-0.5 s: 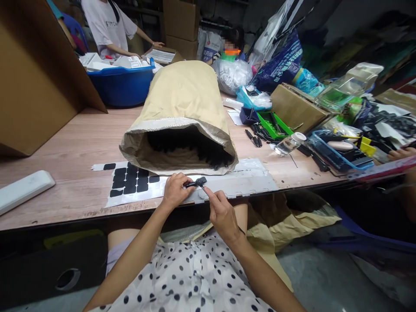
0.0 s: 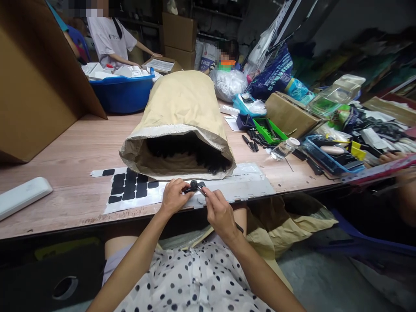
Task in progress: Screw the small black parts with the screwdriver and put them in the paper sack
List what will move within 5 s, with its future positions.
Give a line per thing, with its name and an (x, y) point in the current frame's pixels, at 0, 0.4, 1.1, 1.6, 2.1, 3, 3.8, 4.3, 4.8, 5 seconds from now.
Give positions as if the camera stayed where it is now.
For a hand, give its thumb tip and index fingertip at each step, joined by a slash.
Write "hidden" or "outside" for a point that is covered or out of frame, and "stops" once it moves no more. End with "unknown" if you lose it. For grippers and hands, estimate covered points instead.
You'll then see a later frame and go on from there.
small hammer with black handle and yellow face: (213, 203) (216, 187) (218, 187) (219, 187) (219, 187) (219, 188) (215, 193) stops
black pen-shaped plastic part: (190, 189) (191, 192) (191, 188) (190, 187) (189, 184) stops
left hand: (191, 192)/(191, 191) (187, 197)/(190, 190) (187, 192)/(190, 189) (189, 190)/(190, 185) (191, 188)/(181, 182) (188, 187)/(186, 178) (186, 187)/(189, 184) (186, 188)/(189, 185) (187, 188)/(188, 180) (187, 189)/(187, 178)
right hand: (208, 198)/(200, 186) (212, 183)/(205, 176) (211, 183)/(205, 176) (197, 188)/(193, 188) (194, 189)/(190, 188) (202, 185)/(202, 180) (208, 191)/(199, 179) stops

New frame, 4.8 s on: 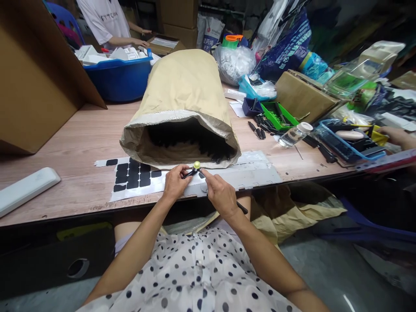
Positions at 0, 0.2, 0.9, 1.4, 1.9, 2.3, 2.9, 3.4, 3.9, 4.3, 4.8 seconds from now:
small hammer with black handle and yellow face: (216, 185) (217, 183) (222, 179) (222, 179) stops
black pen-shaped plastic part: (190, 173) (190, 172) (187, 172) (187, 176) (186, 175) (184, 175) (204, 212) hidden hidden hidden hidden
left hand: (190, 177)/(191, 169) (190, 177)/(190, 167) (191, 170)/(187, 172) (188, 172)/(189, 174) (185, 172)/(188, 172) (182, 171)/(191, 171) (207, 219)/(206, 217) (193, 206)/(190, 205) (182, 149)/(179, 144) (161, 143)/(163, 136) (197, 178)/(203, 167)
right hand: (209, 180)/(200, 168) (208, 180)/(200, 167) (216, 174)/(207, 165) (216, 173)/(209, 163) (215, 173)/(209, 163) (215, 173)/(209, 163) (216, 173)/(210, 162) (215, 174)/(209, 163) (217, 171)/(210, 162) stops

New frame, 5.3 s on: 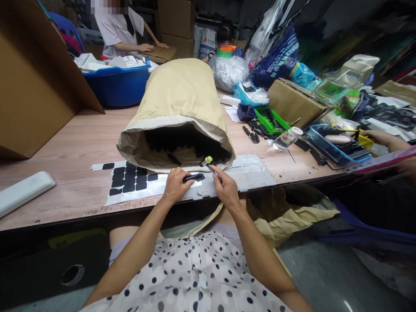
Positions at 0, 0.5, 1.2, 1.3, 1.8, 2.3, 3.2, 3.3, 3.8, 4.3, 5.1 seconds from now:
small hammer with black handle and yellow face: (220, 179) (216, 191) (220, 182) (220, 181) (218, 183) (218, 182) (219, 182) (218, 182) (217, 192) (212, 197) (219, 184)
black pen-shaped plastic part: (192, 178) (190, 178) (193, 178) (193, 179) (201, 214) hidden hidden hidden hidden hidden hidden
black pen-shaped plastic part: (174, 159) (174, 159) (174, 159) (174, 159) (174, 159) (174, 159) (190, 178) (192, 179) (192, 179) (191, 179) (186, 173)
left hand: (192, 180)/(192, 177) (192, 179)/(193, 177) (191, 181)/(191, 178) (191, 182)/(191, 181) (199, 215)/(200, 214) (188, 222)/(191, 223) (184, 180)/(189, 177) (188, 182)/(192, 179) (192, 181)/(193, 179) (191, 182)/(193, 175) (181, 173)/(184, 170)
right hand: (214, 174)/(207, 166) (210, 185)/(202, 176) (214, 175)/(206, 168) (213, 176)/(205, 168) (210, 179)/(202, 170) (210, 179)/(202, 170) (211, 176)/(203, 168) (213, 175)/(205, 166) (212, 188)/(202, 178) (207, 191)/(195, 181) (212, 179)/(204, 171)

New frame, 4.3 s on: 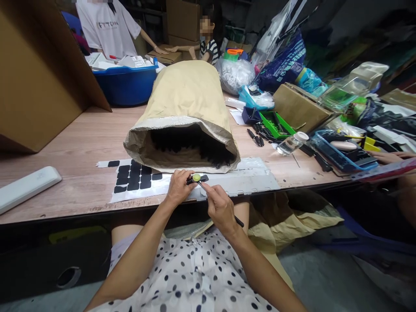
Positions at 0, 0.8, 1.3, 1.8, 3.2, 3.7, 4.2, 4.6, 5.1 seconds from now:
small hammer with black handle and yellow face: (216, 198) (222, 186) (223, 185) (223, 186) (222, 185) (219, 191) (215, 193) (221, 185) (221, 185)
left hand: (194, 182)/(196, 175) (185, 173)/(188, 170) (191, 217)/(200, 215) (181, 222)/(188, 221) (189, 181)/(189, 178) (191, 181)/(192, 179) (192, 181)/(192, 179) (192, 180)/(192, 180) (184, 172)/(188, 183)
right hand: (210, 192)/(199, 182) (216, 181)/(208, 172) (216, 182)/(209, 173) (215, 182)/(208, 173) (215, 179)/(207, 171) (214, 186)/(204, 175) (210, 189)/(198, 178) (216, 178)/(207, 170) (214, 179)/(207, 171)

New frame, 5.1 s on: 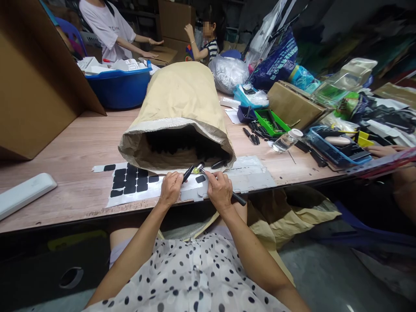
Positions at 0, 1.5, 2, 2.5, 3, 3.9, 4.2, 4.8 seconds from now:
small hammer with black handle and yellow face: (219, 185) (219, 184) (219, 187) (223, 185) (215, 195) (226, 181) stops
black pen-shaped plastic part: (218, 164) (218, 164) (217, 160) (191, 179) (189, 180) (193, 180) hidden hidden
left hand: (181, 173)/(186, 184) (215, 187)/(214, 191) (212, 164)/(213, 162) (190, 182)/(192, 177) (190, 181)/(192, 178) (192, 183)/(193, 181) (193, 218)/(195, 219) (176, 159)/(177, 155)
right hand: (212, 180)/(204, 172) (209, 179)/(204, 173) (208, 180)/(204, 176) (216, 177)/(209, 168) (210, 188)/(200, 181) (218, 175)/(211, 169) stops

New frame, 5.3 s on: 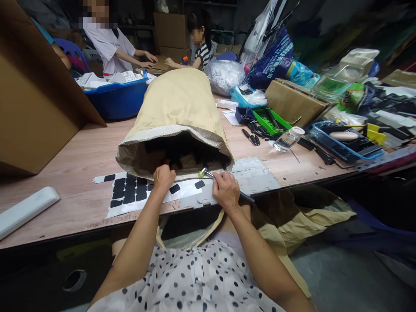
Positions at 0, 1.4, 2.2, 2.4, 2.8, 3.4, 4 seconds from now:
small hammer with black handle and yellow face: (226, 185) (222, 188) (217, 196) (213, 199) (226, 185) stops
black pen-shaped plastic part: hidden (193, 184) (193, 183) (192, 184) (191, 180) (206, 215) hidden
left hand: (171, 167)/(172, 167) (192, 186)/(193, 183) (191, 187)/(195, 180) (189, 187)/(192, 175) (187, 185)/(190, 175) (197, 214)/(204, 213) (196, 221)/(198, 224)
right hand: (216, 180)/(211, 174) (217, 182)/(211, 174) (211, 190)/(201, 181) (207, 193)/(196, 185) (219, 177)/(211, 171) (217, 179)/(209, 173) (217, 180)/(209, 173)

